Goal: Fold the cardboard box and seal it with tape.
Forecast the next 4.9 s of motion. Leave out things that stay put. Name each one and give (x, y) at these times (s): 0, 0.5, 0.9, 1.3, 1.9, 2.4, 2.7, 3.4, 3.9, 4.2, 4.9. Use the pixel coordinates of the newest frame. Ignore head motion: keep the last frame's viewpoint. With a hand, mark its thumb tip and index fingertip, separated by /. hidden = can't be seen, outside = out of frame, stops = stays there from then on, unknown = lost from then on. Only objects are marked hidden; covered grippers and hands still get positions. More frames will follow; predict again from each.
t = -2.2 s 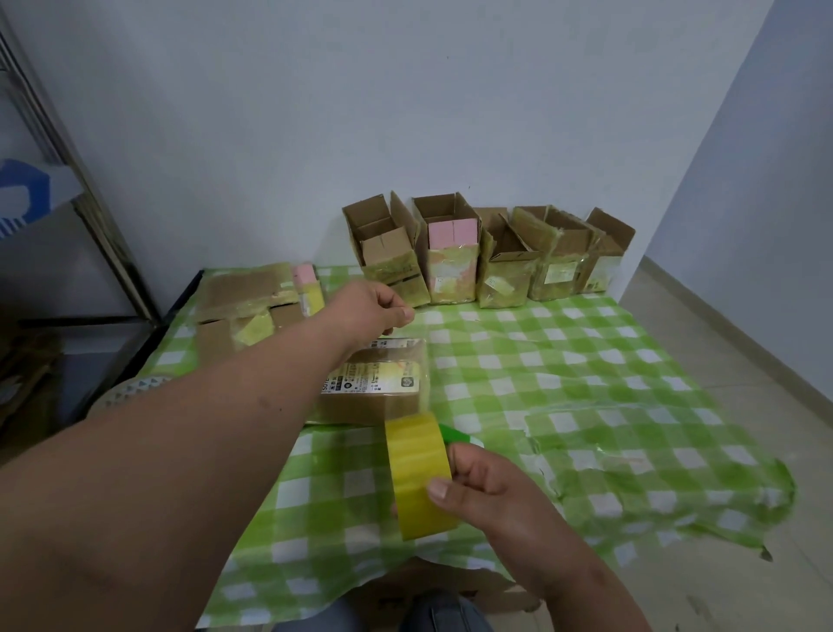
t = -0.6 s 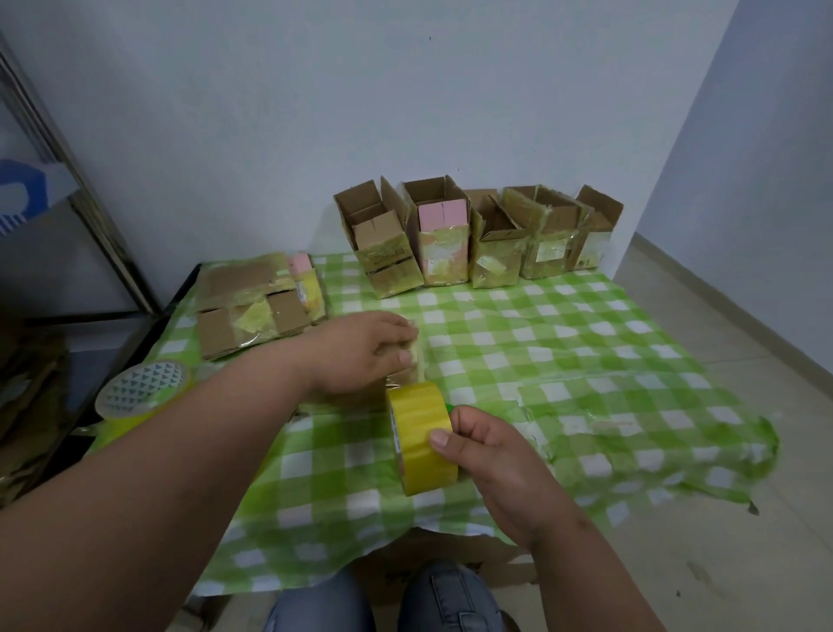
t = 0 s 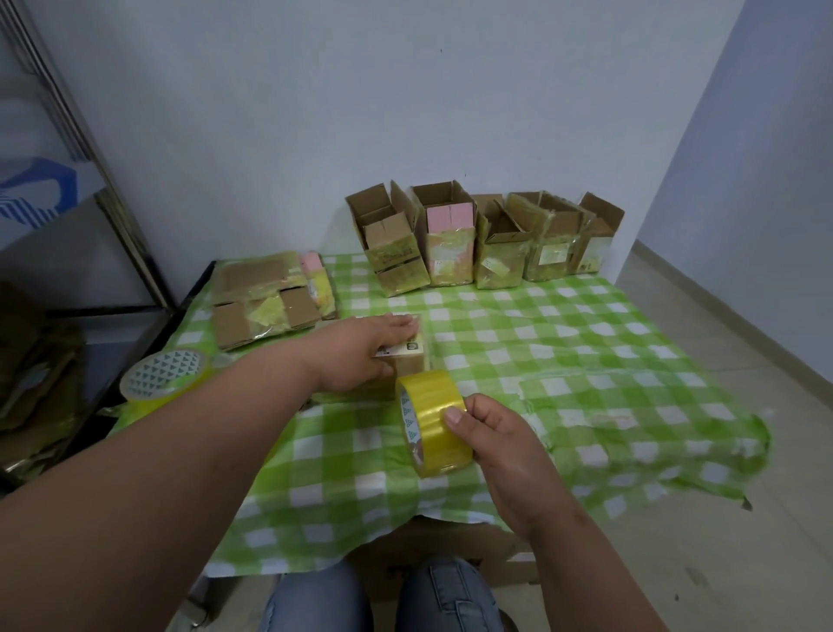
yellow packing tape roll: (432, 424) (441, 442) (432, 432) (434, 428) (400, 421) (399, 419) (405, 421) (400, 431) (386, 436) stops
small cardboard box with yellowish label: (371, 360) (379, 364) (380, 360) (375, 353) (386, 343) (387, 343) (384, 342) stops
left hand: (390, 367)/(418, 318) (391, 356)/(417, 321) (411, 362)/(421, 318) (379, 374)/(361, 307) (354, 354)/(380, 308) (397, 350)/(403, 323) (400, 345)/(385, 338) (412, 396)/(398, 335) (401, 399)/(389, 343) (402, 394)/(406, 397) (401, 385)/(399, 391)
right hand: (442, 407)/(440, 428) (446, 419)/(436, 429) (437, 435)/(424, 422) (443, 433)/(432, 421) (403, 402)/(409, 429) (390, 433)/(383, 405) (410, 428)/(400, 435) (414, 350)/(413, 321) (418, 349)/(414, 318) (421, 342)/(417, 314) (468, 400)/(461, 385)

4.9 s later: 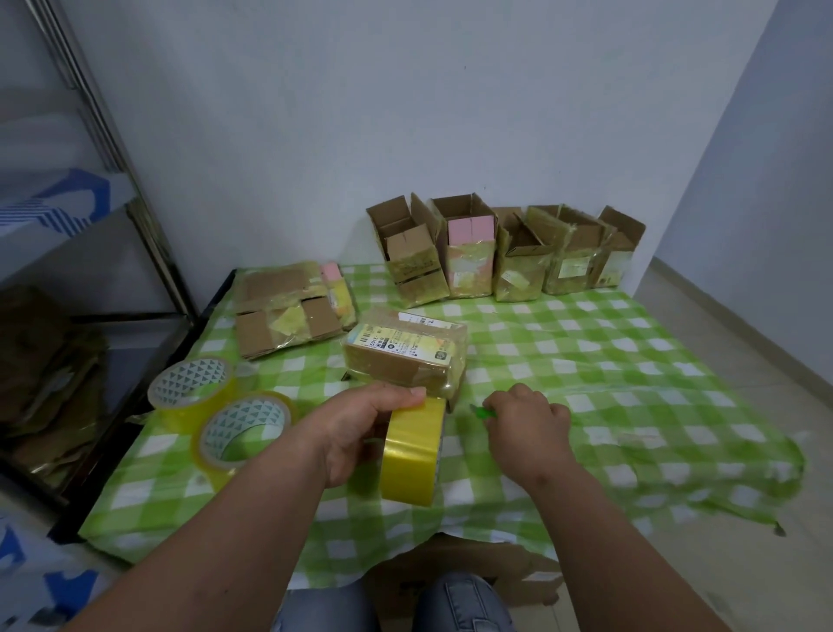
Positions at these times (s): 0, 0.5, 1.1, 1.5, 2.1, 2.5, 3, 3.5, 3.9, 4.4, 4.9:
yellow packing tape roll: (413, 451) (412, 449) (413, 450) (412, 448) (408, 451) (411, 452) (410, 453) (410, 451) (410, 452) (483, 428) (484, 431)
green utility knife: (484, 413) (471, 388) (441, 384) (436, 378) (478, 400) (493, 407) hidden hidden hidden hidden hidden
left hand: (431, 398)/(424, 403) (430, 396)/(426, 401) (438, 406)/(424, 401) (431, 400)/(418, 402) (425, 406)/(420, 402) (428, 408)/(425, 405) (431, 407)/(428, 409) (424, 360)/(428, 317) (427, 380)/(434, 334) (419, 374)/(432, 338) (398, 371)/(418, 345)
right hand: (491, 414)/(483, 398) (460, 388)/(454, 379) (437, 372)/(444, 383) (433, 378)/(443, 386) (480, 392)/(489, 403) (478, 401)/(475, 395) (438, 399)/(444, 405) (438, 398)/(442, 407) (442, 398)/(440, 406) (483, 371)/(496, 377) (468, 373)/(488, 377)

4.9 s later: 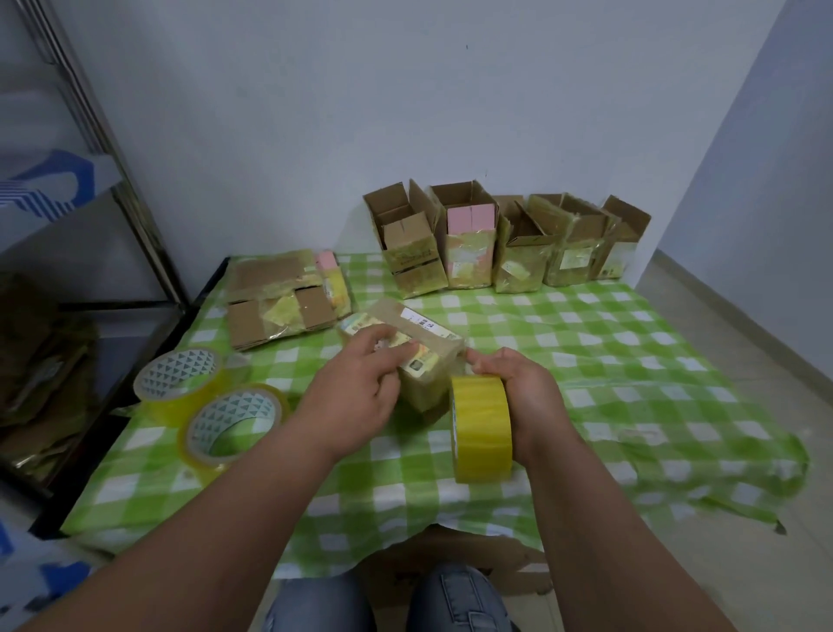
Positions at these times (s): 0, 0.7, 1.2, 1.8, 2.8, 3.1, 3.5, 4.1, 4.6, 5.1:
yellow packing tape roll: (482, 429) (466, 457) (451, 450) (453, 449) (443, 450) (423, 445) (432, 449) (414, 477) (411, 488) (398, 462)
left hand: (394, 366)/(415, 339) (377, 374)/(389, 344) (360, 373)/(388, 345) (382, 360)/(382, 334) (423, 371)/(424, 383) (408, 364)/(409, 380) (420, 370)/(421, 391) (381, 385)/(400, 387) (399, 414)/(400, 419) (352, 396)/(353, 416)
right hand: (466, 368)/(487, 373) (457, 388)/(466, 397) (457, 377)/(455, 392) (459, 377)/(459, 390) (434, 389)/(449, 360) (417, 414)/(439, 356) (429, 400)/(423, 374) (415, 417)/(408, 442) (400, 437)/(398, 435) (408, 470)/(403, 408)

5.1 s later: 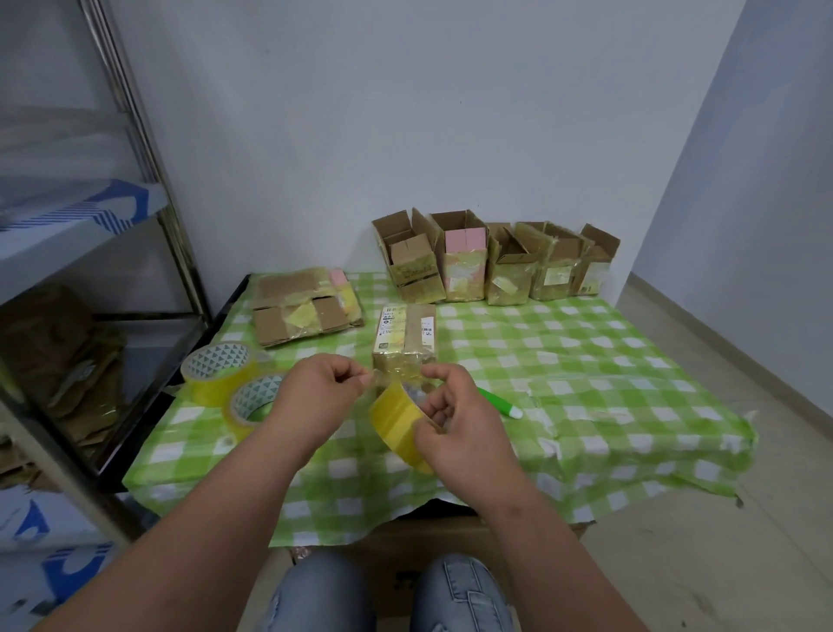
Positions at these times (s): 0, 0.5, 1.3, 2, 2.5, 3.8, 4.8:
left hand: (368, 372)/(370, 386) (333, 385)/(344, 359) (386, 347)/(393, 319) (385, 352)/(393, 319) (392, 352)/(393, 320) (394, 303)/(382, 283) (397, 311)/(391, 305)
right hand: (415, 423)/(413, 371) (392, 429)/(377, 403) (428, 357)/(419, 327) (426, 355)/(422, 323) (421, 352)/(419, 326) (426, 301)/(443, 286) (409, 295)/(408, 300)

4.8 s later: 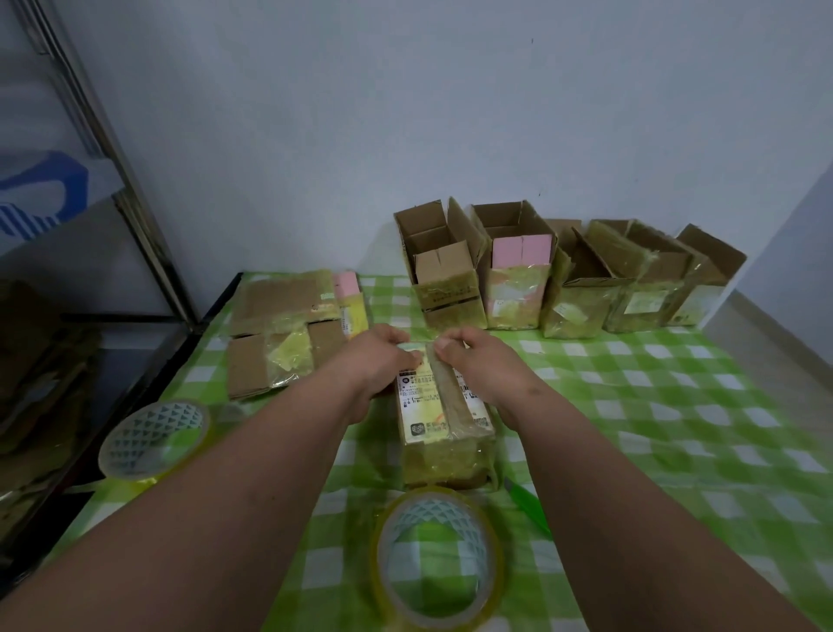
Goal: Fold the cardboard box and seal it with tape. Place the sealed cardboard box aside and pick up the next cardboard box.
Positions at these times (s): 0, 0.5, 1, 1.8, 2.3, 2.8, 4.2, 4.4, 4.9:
small cardboard box with yellowish label: (442, 414) (435, 405) (453, 348) (446, 393) (428, 379) (493, 368) (684, 356) (702, 350) (702, 350)
left hand: (420, 357)/(412, 344) (406, 350)/(406, 365) (423, 331)/(418, 331) (438, 403)/(422, 368) (386, 382)/(388, 376) (494, 366)/(472, 347) (659, 385)/(657, 328) (584, 383)/(588, 324) (300, 368)/(311, 328)
right hand: (437, 336)/(437, 338) (459, 348)/(448, 355) (494, 343)/(503, 322) (487, 403)/(480, 401) (458, 424)/(458, 385) (537, 387)/(544, 374) (767, 365)/(812, 352) (681, 355)/(705, 321) (383, 370)/(385, 333)

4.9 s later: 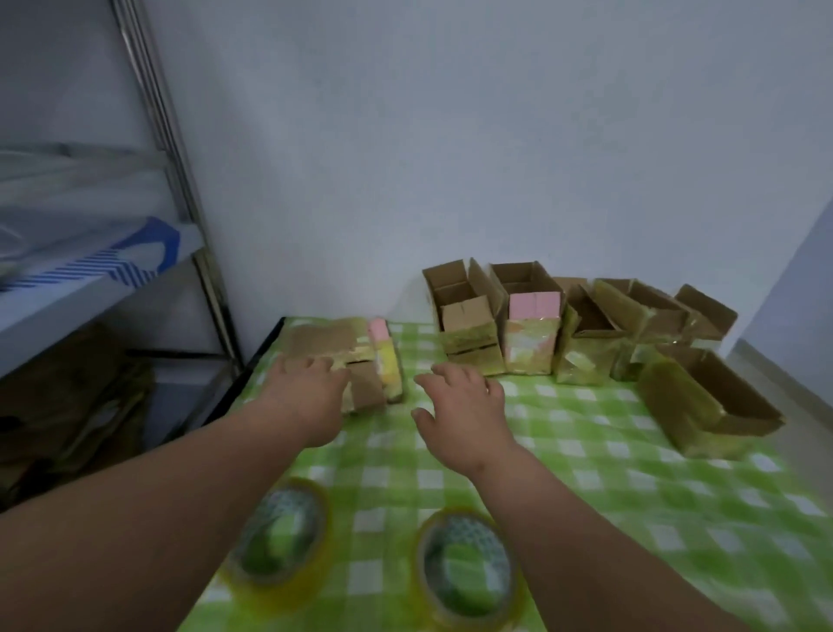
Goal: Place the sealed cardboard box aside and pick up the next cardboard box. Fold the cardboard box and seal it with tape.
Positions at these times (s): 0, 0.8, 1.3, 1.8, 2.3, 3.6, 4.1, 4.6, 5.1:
brown cardboard box with white barcode label: (332, 364) (328, 347) (356, 328) (414, 352) (434, 381) (436, 418) (449, 391) (437, 420) (437, 426)
left hand: (342, 401)/(350, 367) (322, 369)/(323, 346) (335, 360)/(346, 326) (302, 326)/(253, 300) (354, 366)/(356, 335) (358, 384)/(345, 380) (379, 371)/(373, 352) (383, 390)/(394, 387) (398, 409)/(398, 421)
right hand: (413, 404)/(414, 373) (360, 394)/(383, 342) (335, 331)/(336, 331) (490, 383)/(478, 338) (521, 379)/(534, 353) (520, 424)/(506, 389) (510, 386)/(510, 380) (519, 382)/(479, 395) (480, 426)/(480, 417)

